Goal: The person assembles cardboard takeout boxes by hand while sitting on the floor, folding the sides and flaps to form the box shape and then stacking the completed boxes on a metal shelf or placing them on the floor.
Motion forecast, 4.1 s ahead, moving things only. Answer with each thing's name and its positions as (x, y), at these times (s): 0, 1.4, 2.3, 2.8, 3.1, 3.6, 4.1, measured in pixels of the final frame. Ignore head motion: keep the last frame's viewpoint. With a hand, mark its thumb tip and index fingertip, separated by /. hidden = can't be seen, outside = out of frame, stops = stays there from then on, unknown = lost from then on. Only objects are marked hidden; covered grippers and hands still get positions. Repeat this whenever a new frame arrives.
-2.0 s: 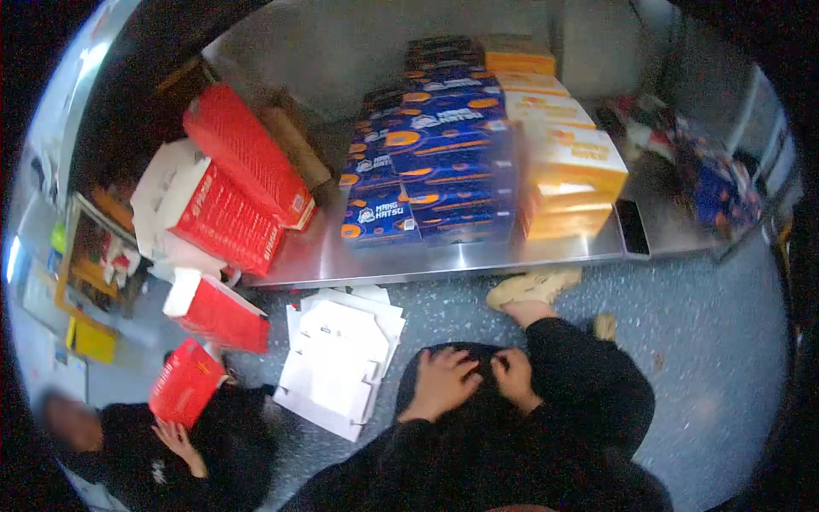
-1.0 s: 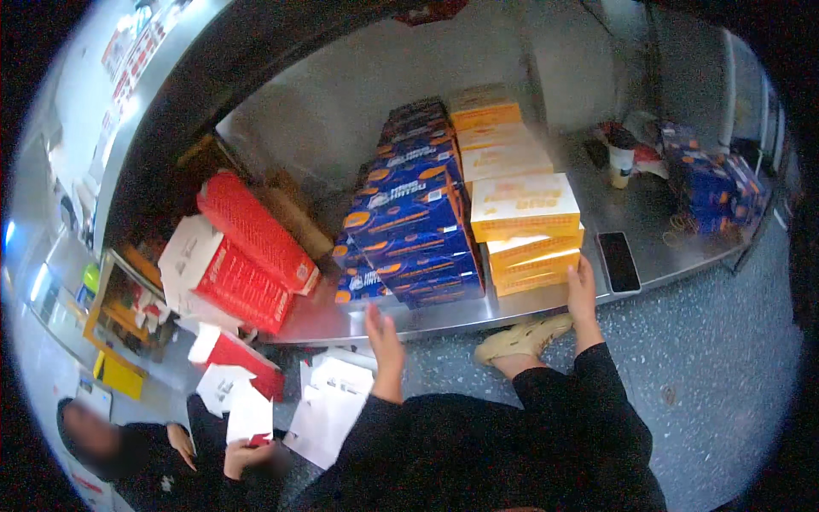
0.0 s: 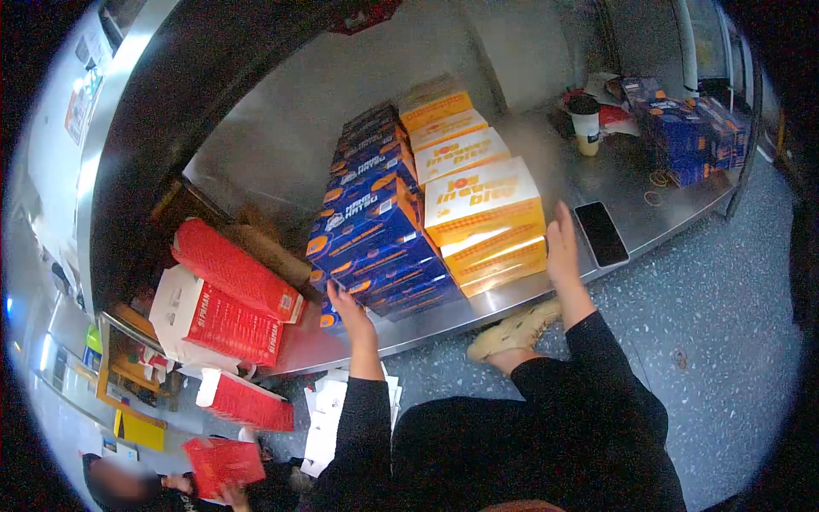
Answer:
left hand: (343, 290)/(333, 277) (343, 305)/(317, 291) (491, 357)/(503, 355) (552, 438)/(535, 439) (582, 442)/(579, 442) (659, 398)/(656, 393) (619, 374)/(619, 373)
right hand: (546, 223)/(561, 205) (559, 239)/(575, 216) (529, 337)/(546, 335) (553, 329)/(565, 337) (557, 315)/(555, 334) (659, 239)/(654, 258) (677, 111)/(703, 146)

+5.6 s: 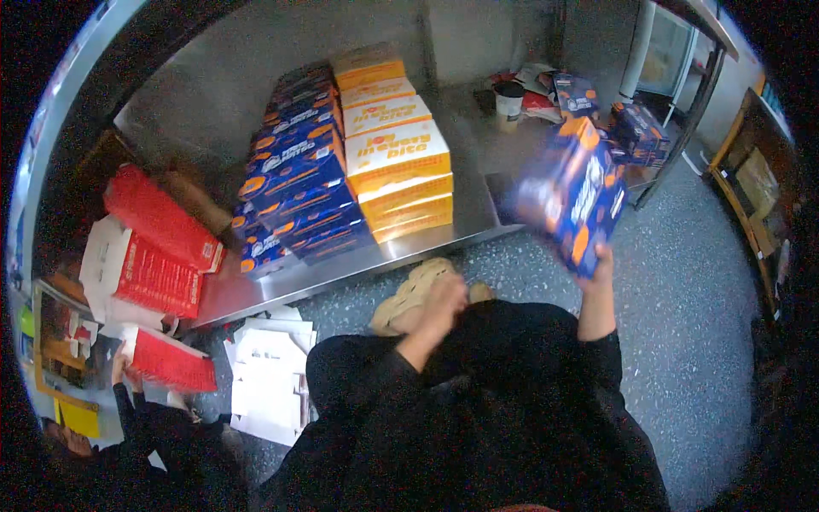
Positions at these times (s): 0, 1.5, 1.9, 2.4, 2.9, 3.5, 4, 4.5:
bundle of flat blue takeout boxes: (573, 195) (339, 399) (356, 386) (373, 402) (349, 399) (341, 396) (338, 398) (352, 392)
left hand: (460, 285)/(462, 281) (333, 415)/(299, 387) (327, 405)/(311, 384) (347, 436)/(322, 401) (325, 428)/(316, 400) (310, 415)/(315, 403) (302, 414)/(308, 403) (318, 403)/(320, 387)
right hand: (598, 247)/(581, 214) (390, 336)/(395, 340) (382, 329)/(385, 331) (372, 336)/(374, 341) (389, 367)/(377, 373) (403, 374)/(397, 385) (453, 354)/(460, 368) (521, 187)/(527, 171)

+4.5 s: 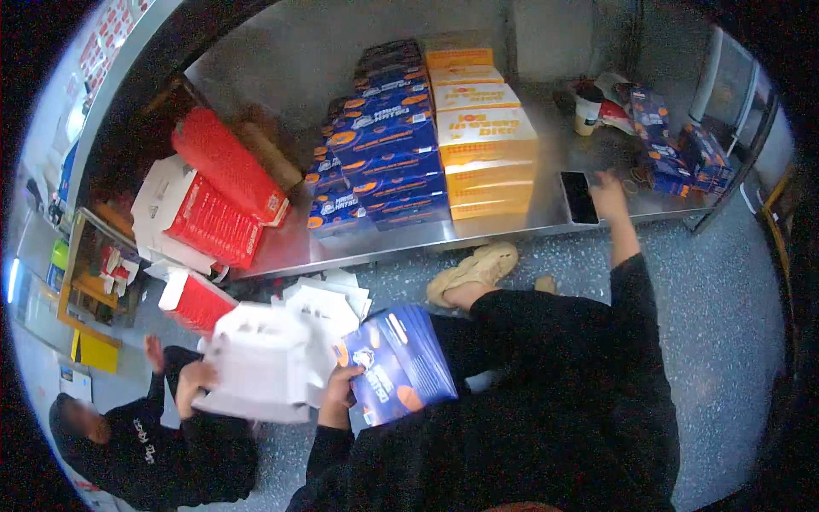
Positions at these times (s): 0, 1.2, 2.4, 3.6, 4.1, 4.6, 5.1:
bundle of flat blue takeout boxes: (397, 365) (462, 367) (634, 376) (645, 367) stops
blue Mang Katsu takeout box: hidden hidden hidden (496, 349) (460, 335) (459, 369) (475, 363)
left hand: (361, 369)/(365, 354) (439, 368)/(408, 327) (464, 319)/(456, 306) (470, 326)/(464, 279) (451, 335)/(434, 300) (465, 338)/(463, 316) (467, 322)/(467, 310)
right hand: (589, 187)/(597, 173) (502, 377)/(523, 331) (651, 393)/(649, 389) (515, 344)/(511, 326) (520, 334)/(500, 329) (541, 359)/(531, 320) (581, 295)/(590, 273)

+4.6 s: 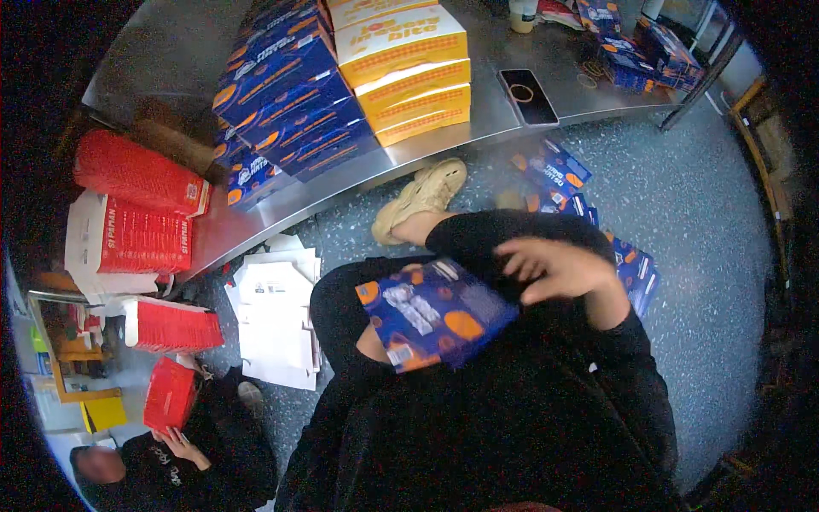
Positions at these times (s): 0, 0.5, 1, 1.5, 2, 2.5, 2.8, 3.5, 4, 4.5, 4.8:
blue Mang Katsu takeout box: (433, 315) (448, 305) (429, 276) (393, 245) (413, 263) (407, 263) (388, 281) (369, 318) (365, 319) (354, 318) (355, 315)
blue Mang Katsu takeout box: (553, 166) (552, 165) (564, 185) stops
left hand: (431, 278)/(423, 252) (429, 259)/(428, 244) (412, 254)/(421, 244) (358, 229)/(384, 212) (398, 258)/(391, 228) (373, 269)/(345, 240) (340, 284)/(330, 268) (333, 321)/(313, 273) (324, 341)/(314, 282) (309, 333)/(313, 282) (301, 325)/(315, 288)
right hand: (525, 296)/(504, 248) (554, 205)/(560, 180) (609, 253)/(607, 244) (507, 262)/(521, 207) (476, 204)/(468, 206) (467, 250)/(470, 198) (437, 267)/(424, 232) (423, 304)/(400, 300) (421, 313)/(393, 308) (407, 317)/(385, 312) (401, 317)/(385, 309)

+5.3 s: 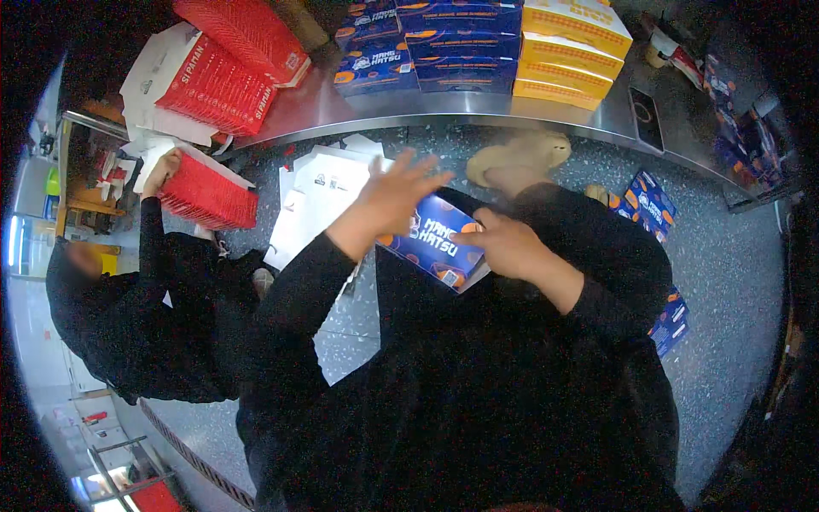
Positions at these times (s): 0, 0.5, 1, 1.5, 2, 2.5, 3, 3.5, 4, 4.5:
blue Mang Katsu takeout box: (435, 239) (446, 252) (507, 237) (728, 257) (682, 354) (684, 365) stops
blue Mang Katsu takeout box: (649, 201) (649, 201) (649, 201) (649, 201) (649, 201) (653, 212) (627, 227) (516, 246) (505, 237) (512, 218)
left hand: (402, 219)/(441, 173) (432, 224)/(436, 210) (484, 185)/(478, 185) (581, 123)/(574, 66) (493, 225)/(490, 207) (499, 226)/(493, 211) (565, 242)/(578, 201) (476, 246)/(483, 240) (470, 256)/(479, 243) (476, 249)/(488, 235)
right hand: (485, 250)/(461, 237) (476, 229)/(477, 217) (545, 215)/(542, 210) (724, 276)/(723, 276) (699, 328)/(711, 336) (651, 229)/(665, 231) (666, 270)/(670, 250) (555, 262)/(552, 223) (508, 222)/(512, 199) (501, 201)/(502, 180)

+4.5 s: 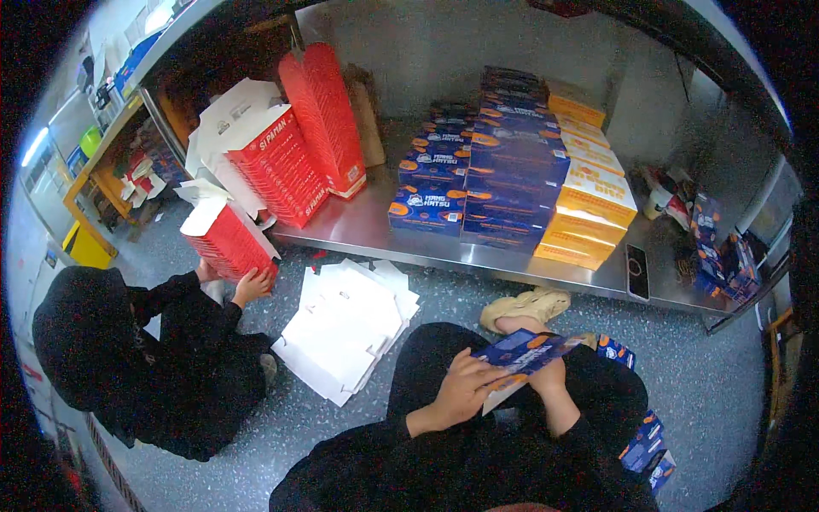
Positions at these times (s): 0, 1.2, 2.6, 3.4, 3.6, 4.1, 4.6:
blue Mang Katsu takeout box: (525, 361) (461, 374) (459, 388) (449, 386) (454, 389) (456, 370) (443, 377)
left hand: (492, 384)/(504, 374) (425, 356)/(430, 320) (401, 396)/(416, 343) (402, 391)/(416, 332) (411, 388)/(431, 340) (390, 369)/(397, 351) (410, 398)/(411, 350)
right hand: (515, 346)/(518, 329) (499, 389)/(485, 375) (493, 394)/(485, 373) (494, 391)/(478, 374) (499, 392)/(480, 372) (488, 383)/(488, 362) (489, 393)/(468, 377)

